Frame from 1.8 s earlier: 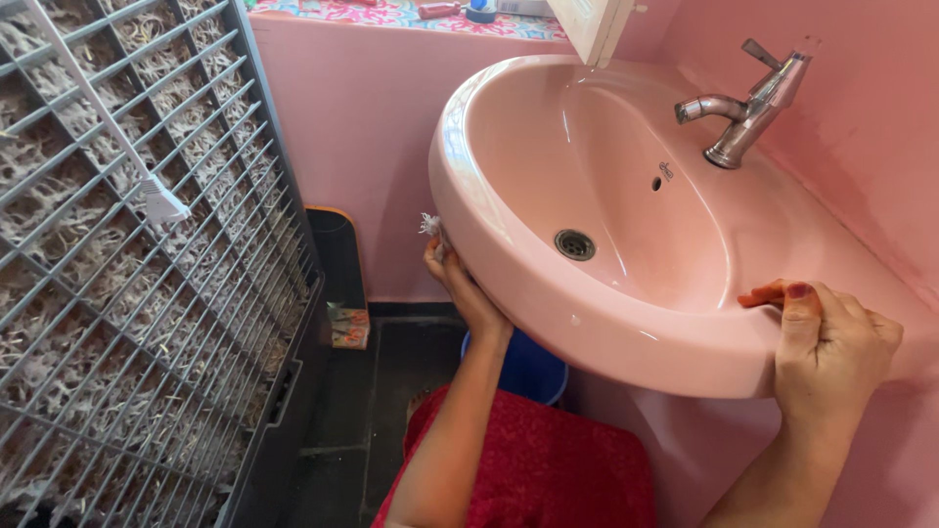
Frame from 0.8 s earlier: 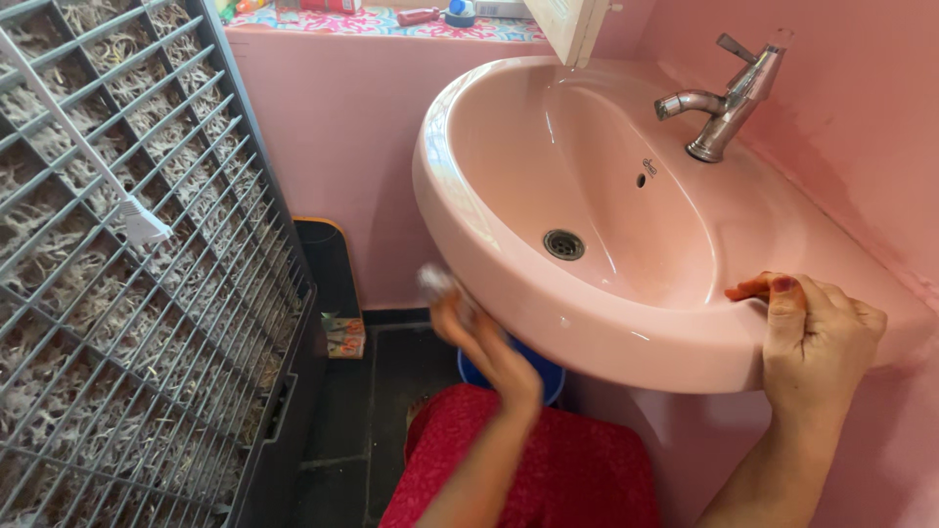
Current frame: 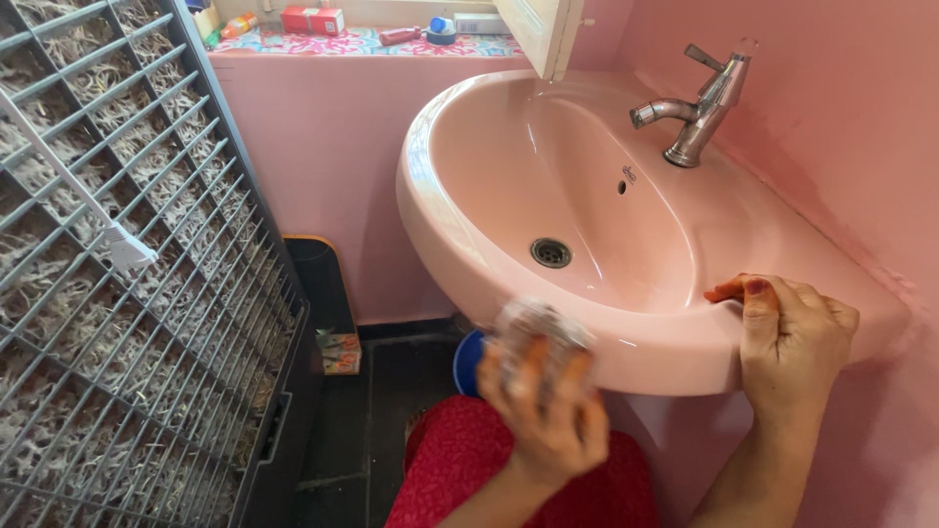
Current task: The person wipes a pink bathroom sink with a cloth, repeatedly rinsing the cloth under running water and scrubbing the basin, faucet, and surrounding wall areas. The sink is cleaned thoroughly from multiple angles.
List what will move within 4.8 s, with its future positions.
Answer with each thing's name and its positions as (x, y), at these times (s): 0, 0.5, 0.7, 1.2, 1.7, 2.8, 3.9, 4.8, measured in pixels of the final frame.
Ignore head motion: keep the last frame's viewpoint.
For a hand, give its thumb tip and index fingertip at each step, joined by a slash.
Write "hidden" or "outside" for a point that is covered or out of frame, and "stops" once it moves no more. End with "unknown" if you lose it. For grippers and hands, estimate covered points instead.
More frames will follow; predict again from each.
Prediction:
frayed grey-white cleaning cloth: (540, 334) (490, 256) (587, 322) (476, 270) (484, 258) (424, 137) (386, 170) (600, 391)
left hand: (590, 392)/(581, 348) (529, 289)/(518, 253) (617, 378)/(615, 336) (509, 312)/(498, 274) (495, 303)/(491, 268) (408, 130)/(415, 119) (376, 169)/(387, 161) (616, 425)/(621, 406)
right hand: (755, 274)/(724, 298) (750, 280)/(722, 302) (751, 284)/(721, 301) (647, 311)/(644, 304) (653, 315)/(645, 308) (663, 314)/(648, 310) (654, 312)/(642, 311) (663, 315)/(649, 305)

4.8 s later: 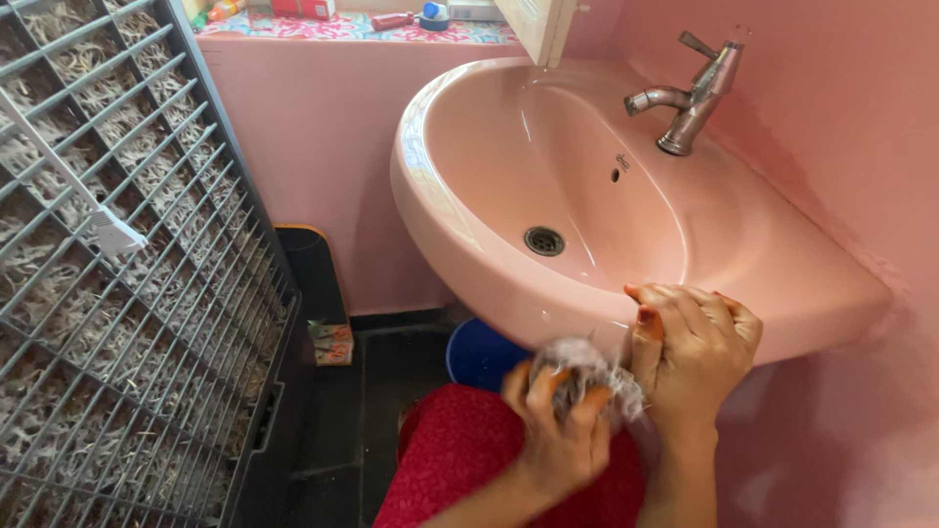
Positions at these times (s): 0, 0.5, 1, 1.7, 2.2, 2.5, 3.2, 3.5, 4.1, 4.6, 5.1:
frayed grey-white cleaning cloth: (584, 374) (437, 211) (592, 317) (448, 142) (501, 247) (468, 194) (393, 119) (424, 191) (504, 373) (727, 322) (758, 335)
left hand: (599, 408)/(603, 388) (442, 227)/(432, 196) (593, 354)/(606, 320) (438, 129)/(443, 127) (507, 286)/(518, 247) (457, 203)/(472, 185) (386, 122)/(405, 108) (416, 197)/(438, 193) (495, 373)/(480, 349) (740, 371)/(760, 322) (606, 319)/(627, 275)
right hand: (645, 298)/(632, 289) (650, 301)/(638, 291) (646, 302)/(637, 292) (649, 301)/(637, 292) (647, 300)/(637, 291) (646, 298)/(636, 287) (648, 307)/(641, 296) (653, 307)/(639, 302) (642, 323)/(634, 305) (814, 439)/(833, 408) (668, 349)/(729, 310)

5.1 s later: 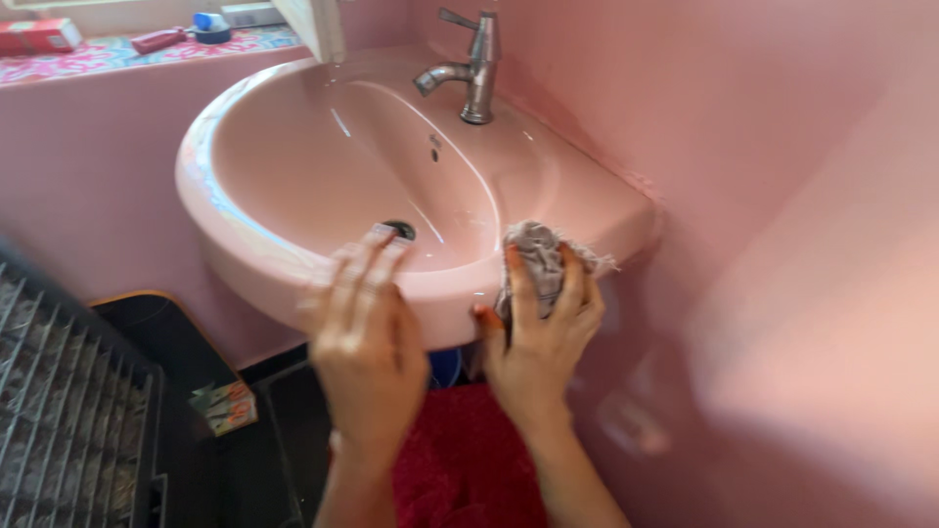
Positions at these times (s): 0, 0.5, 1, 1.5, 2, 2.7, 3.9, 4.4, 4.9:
frayed grey-white cleaning cloth: (540, 264) (506, 249) (517, 247) (555, 177) (522, 153) (502, 184) (507, 117) (526, 185) (500, 217)
left hand: (396, 294)/(402, 247) (371, 267)/(376, 263) (369, 269)/(373, 261) (374, 275)/(372, 261) (376, 279)/(374, 265) (373, 280)/(373, 269) (375, 281)/(374, 265) (373, 278)/(372, 265) (437, 241)/(422, 236)
right hand: (476, 300)/(512, 250) (503, 287)/(490, 257) (495, 247)/(490, 241) (528, 166)/(519, 160) (493, 136)/(487, 125) (514, 199)/(483, 180) (512, 113)/(495, 110) (512, 215)/(517, 185) (507, 229)/(505, 213)

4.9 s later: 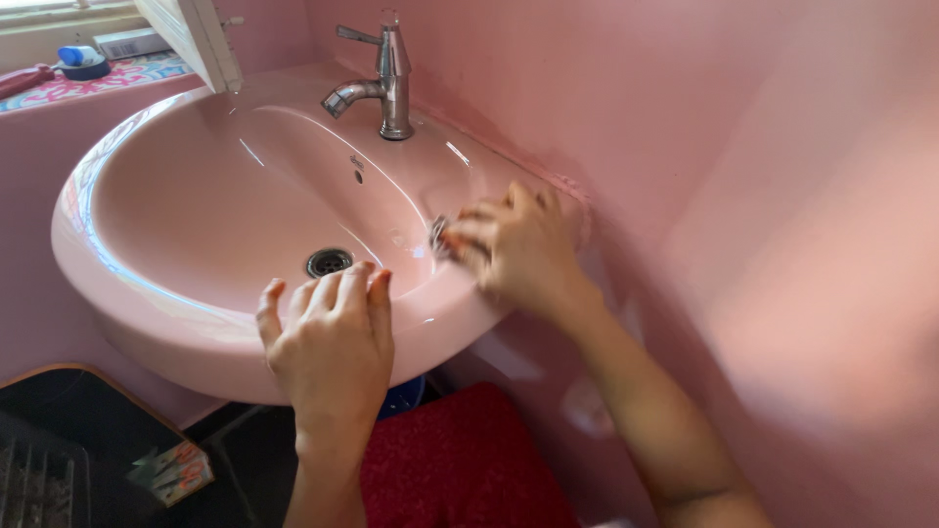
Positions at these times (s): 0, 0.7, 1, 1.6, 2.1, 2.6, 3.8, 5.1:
frayed grey-white cleaning cloth: (445, 239) (415, 261) (476, 225) (512, 336) (571, 247) (484, 354) (466, 217) (462, 169)
left hand: (381, 277)/(365, 273) (388, 287)/(372, 289) (382, 286)/(366, 290) (380, 289)/(367, 293) (379, 291)/(366, 294) (379, 288)/(367, 293) (384, 293)/(369, 300) (389, 296)/(371, 299)
right hand: (453, 251)/(448, 234) (420, 278)/(421, 260) (495, 244)/(484, 218) (478, 351)/(519, 332) (561, 278)/(585, 258) (450, 372)/(489, 352) (488, 213)/(478, 198) (470, 180)/(458, 163)

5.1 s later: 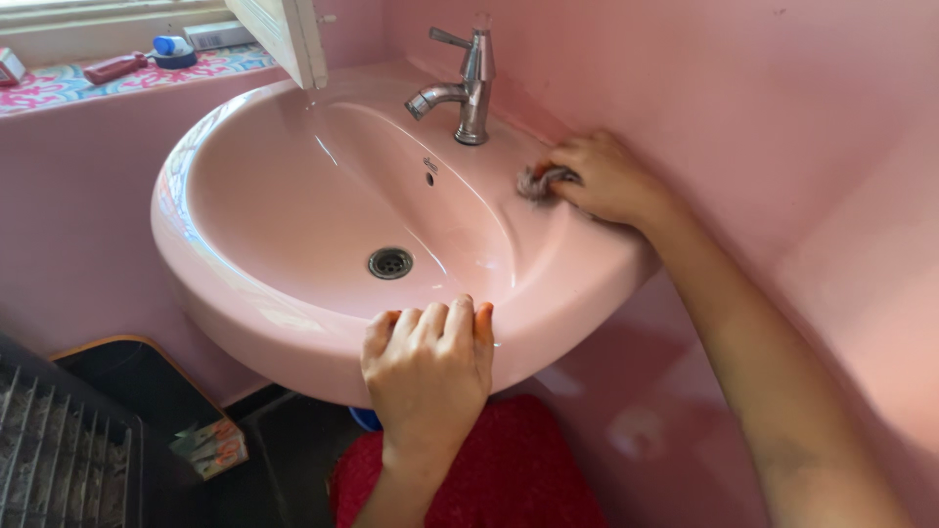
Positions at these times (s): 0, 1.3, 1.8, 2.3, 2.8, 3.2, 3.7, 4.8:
frayed grey-white cleaning cloth: (543, 180) (462, 163) (507, 118) (493, 109) (503, 158) (478, 167) (506, 147) (510, 215)
right hand: (551, 192)/(539, 174) (476, 158)/(451, 144) (498, 177)/(516, 131) (473, 160)/(482, 103) (518, 178)/(485, 151) (495, 186)/(458, 172) (519, 156)/(517, 158) (514, 257)/(501, 228)

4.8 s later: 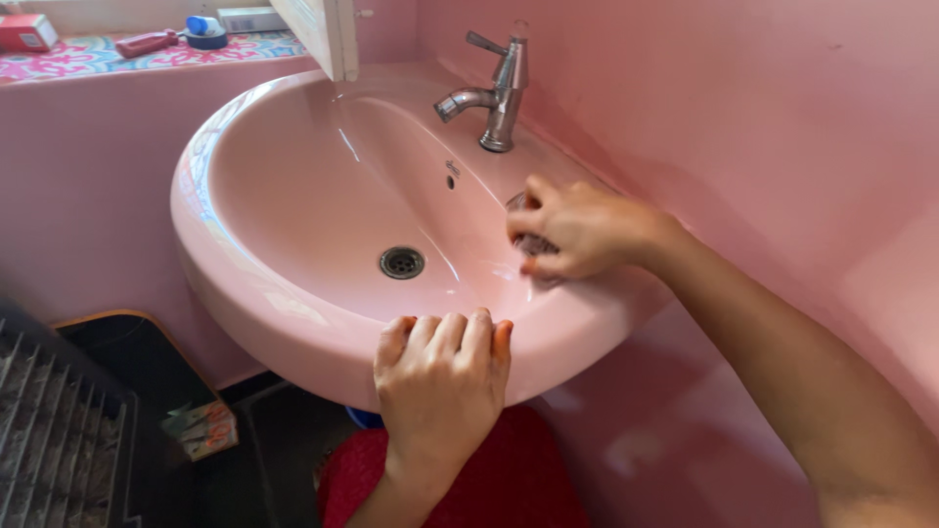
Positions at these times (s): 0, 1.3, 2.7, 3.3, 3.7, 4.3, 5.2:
frayed grey-white cleaning cloth: (528, 227) (531, 166) (520, 156) (517, 297) (648, 238) (659, 308) (636, 262)
right hand: (530, 271)/(518, 240) (548, 188)/(526, 167) (538, 172)/(510, 161) (533, 323)/(506, 290) (646, 262)/(652, 233) (646, 326)/(683, 303) (632, 282)/(649, 245)

